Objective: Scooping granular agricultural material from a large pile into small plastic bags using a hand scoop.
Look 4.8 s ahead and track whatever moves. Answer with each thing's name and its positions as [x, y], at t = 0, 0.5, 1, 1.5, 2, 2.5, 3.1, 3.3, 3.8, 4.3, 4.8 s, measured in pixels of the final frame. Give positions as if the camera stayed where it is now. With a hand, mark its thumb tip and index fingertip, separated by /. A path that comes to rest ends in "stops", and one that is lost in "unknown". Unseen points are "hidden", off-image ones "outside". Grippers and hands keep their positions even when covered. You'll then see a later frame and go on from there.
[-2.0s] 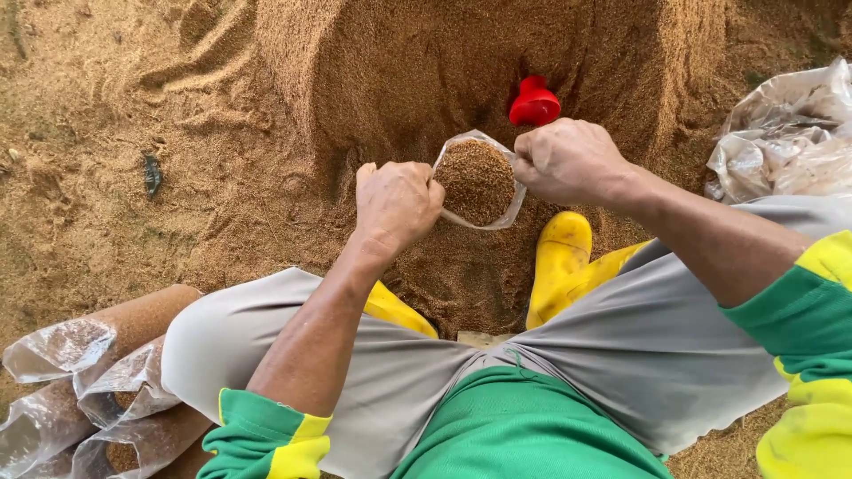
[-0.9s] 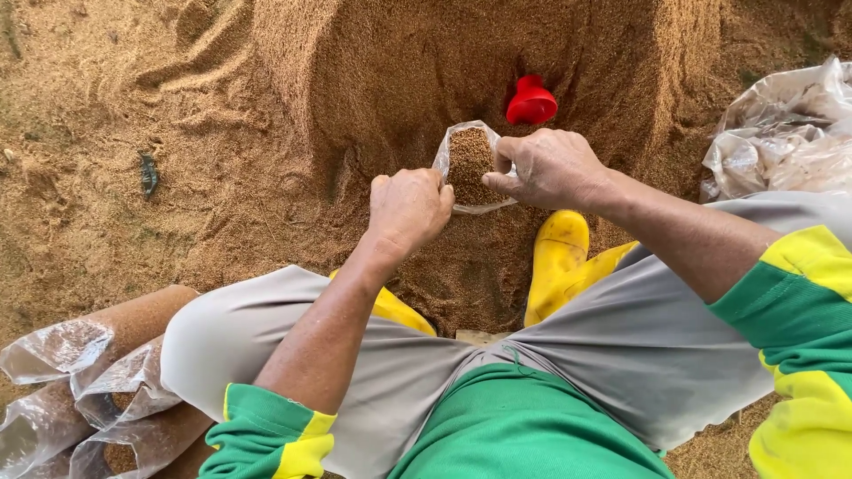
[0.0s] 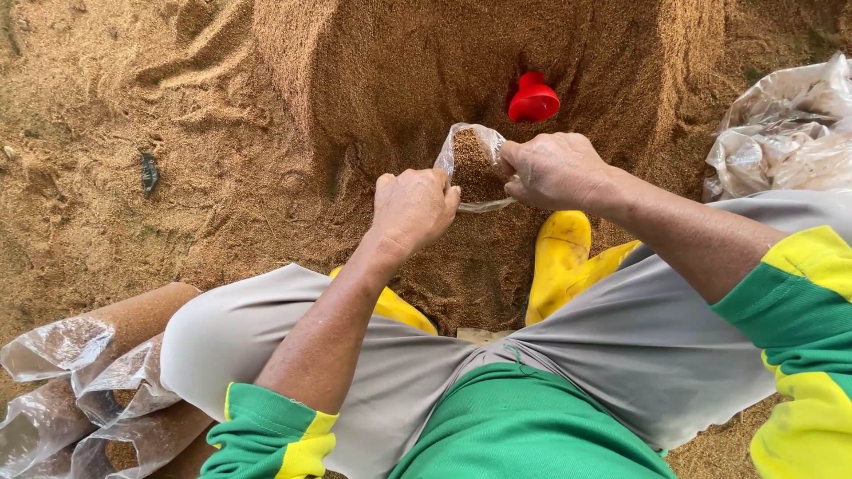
right hand: [514, 185]/[521, 181] [517, 175]/[518, 175] [518, 168]/[520, 172] [521, 160]/[527, 165] [524, 158]/[526, 163] [524, 162]/[512, 163] [519, 158]/[512, 157] [512, 149]/[512, 146] [500, 181]/[509, 132] [516, 148]/[531, 166] [520, 146]/[529, 169]

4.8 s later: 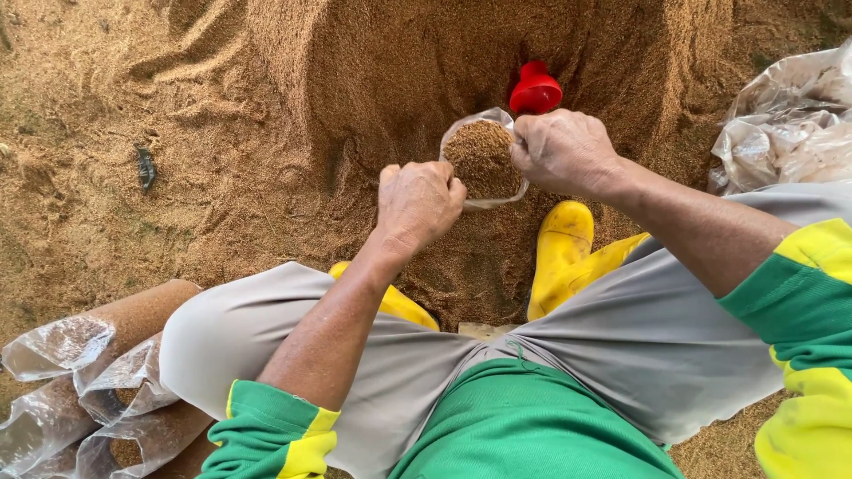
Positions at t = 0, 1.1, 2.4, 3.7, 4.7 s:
left hand: [450, 180]/[451, 197] [443, 183]/[443, 202] [440, 168]/[432, 184] [493, 205]/[490, 172] [510, 146]/[496, 182]
right hand: [520, 139]/[529, 162] [525, 140]/[541, 169] [530, 152]/[535, 171] [524, 156]/[531, 169] [514, 177]/[522, 191]

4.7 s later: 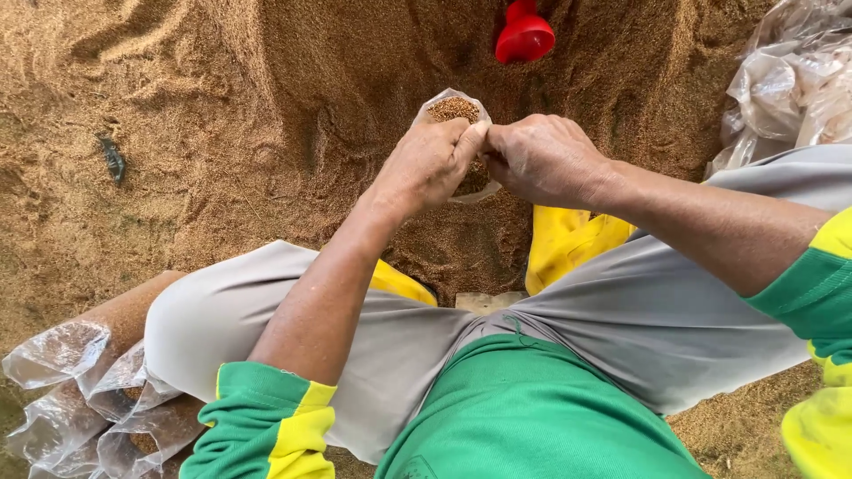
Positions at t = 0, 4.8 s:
left hand: [481, 121]/[473, 161] [139, 211]/[164, 192]
right hand: [490, 155]/[500, 169] [765, 310]/[757, 311]

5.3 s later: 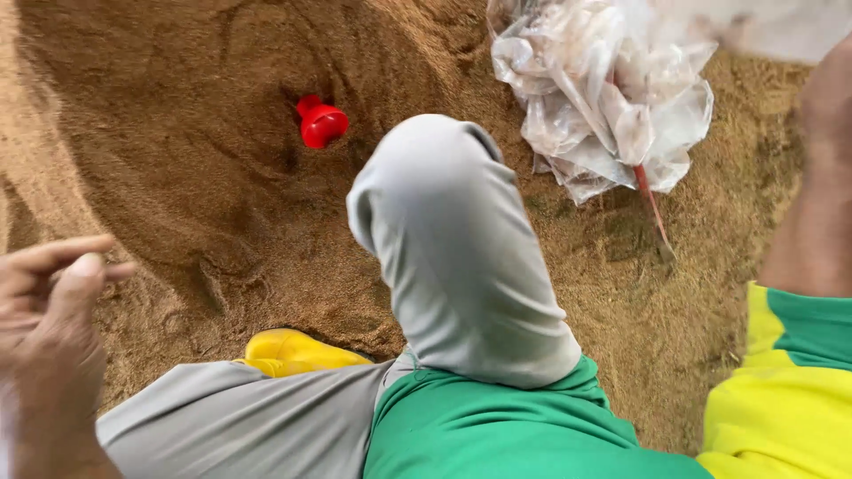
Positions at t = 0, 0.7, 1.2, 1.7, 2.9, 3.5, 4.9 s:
limp clear plastic bag: [539, 126] [140, 163] [123, 259] [157, 234] [82, 271] [161, 299] [186, 277]
red plastic scoop: [321, 122] [321, 122] [321, 122] hidden [289, 139] [228, 132] [224, 261]
left hand: [87, 260]/[93, 242] [73, 281]/[85, 281] [94, 250]/[108, 258] [141, 285]/[106, 263] [79, 331]/[59, 293] [156, 320]/[158, 313] [181, 314]/[199, 300]

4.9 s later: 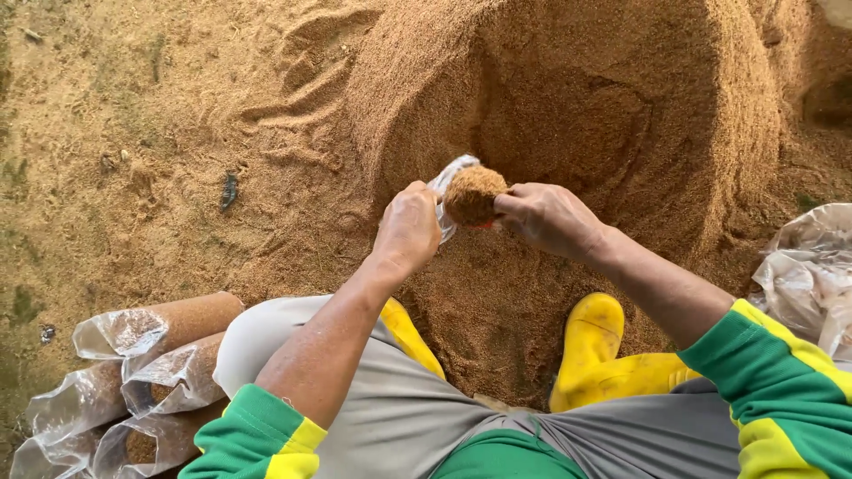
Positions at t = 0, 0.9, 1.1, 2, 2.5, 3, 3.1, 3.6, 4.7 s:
limp clear plastic bag: [447, 193] [414, 193] [449, 220] [443, 226] [460, 209] [476, 227] [475, 225] [444, 228] [442, 225]
red plastic scoop: [477, 206] [479, 206] [480, 183] [562, 217] [562, 217] [562, 217] [562, 217] [562, 217] [524, 181]
left hand: [422, 211]/[434, 212] [425, 206]/[442, 194] [420, 209]/[436, 193] [435, 235]/[437, 224] [434, 218]/[425, 225] [470, 201]/[445, 214] [459, 203]/[444, 217] [420, 197]/[417, 204] [415, 208]/[416, 195]
right hand: [507, 217]/[495, 204] [505, 204]/[499, 199] [509, 186]/[505, 184] [507, 192]/[517, 205] [497, 196]/[506, 210] [484, 208]/[482, 216] [485, 207]/[484, 216] [535, 177]/[537, 189] [548, 197]/[548, 197]

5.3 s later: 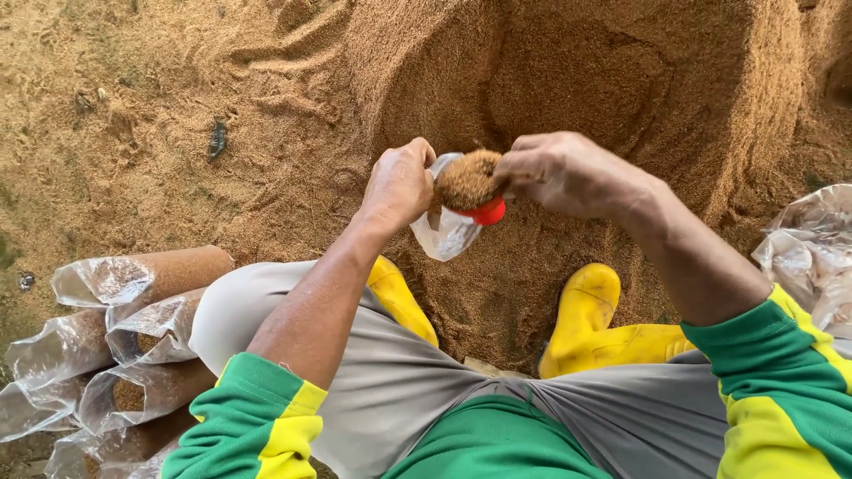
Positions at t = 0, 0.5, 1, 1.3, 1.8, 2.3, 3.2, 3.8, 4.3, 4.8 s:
limp clear plastic bag: [443, 220] [449, 236] [449, 235] [441, 214] [442, 201] [441, 205] [465, 173] [456, 178] [468, 190] [474, 206]
red plastic scoop: [475, 194] [471, 225] [475, 206] [514, 145] [521, 195] [528, 164] [569, 92] [590, 58] [493, 121] [487, 205]
left hand: [426, 175]/[431, 172] [440, 196]/[450, 197] [434, 190]/[440, 180] [427, 187]/[423, 175] [414, 191]/[425, 181] [419, 200]/[427, 197] [438, 166]/[443, 141] [438, 192]/[436, 189] [434, 186]/[442, 184] [433, 202]/[441, 192]
right hand: [512, 183]/[494, 181] [491, 205]/[494, 217] [507, 186]/[498, 204] [546, 141]/[533, 153] [535, 196]/[532, 200] [544, 159]/[538, 165] [574, 93]/[587, 94] [593, 85]/[601, 87] [519, 146]/[519, 139] [502, 198]/[492, 193]

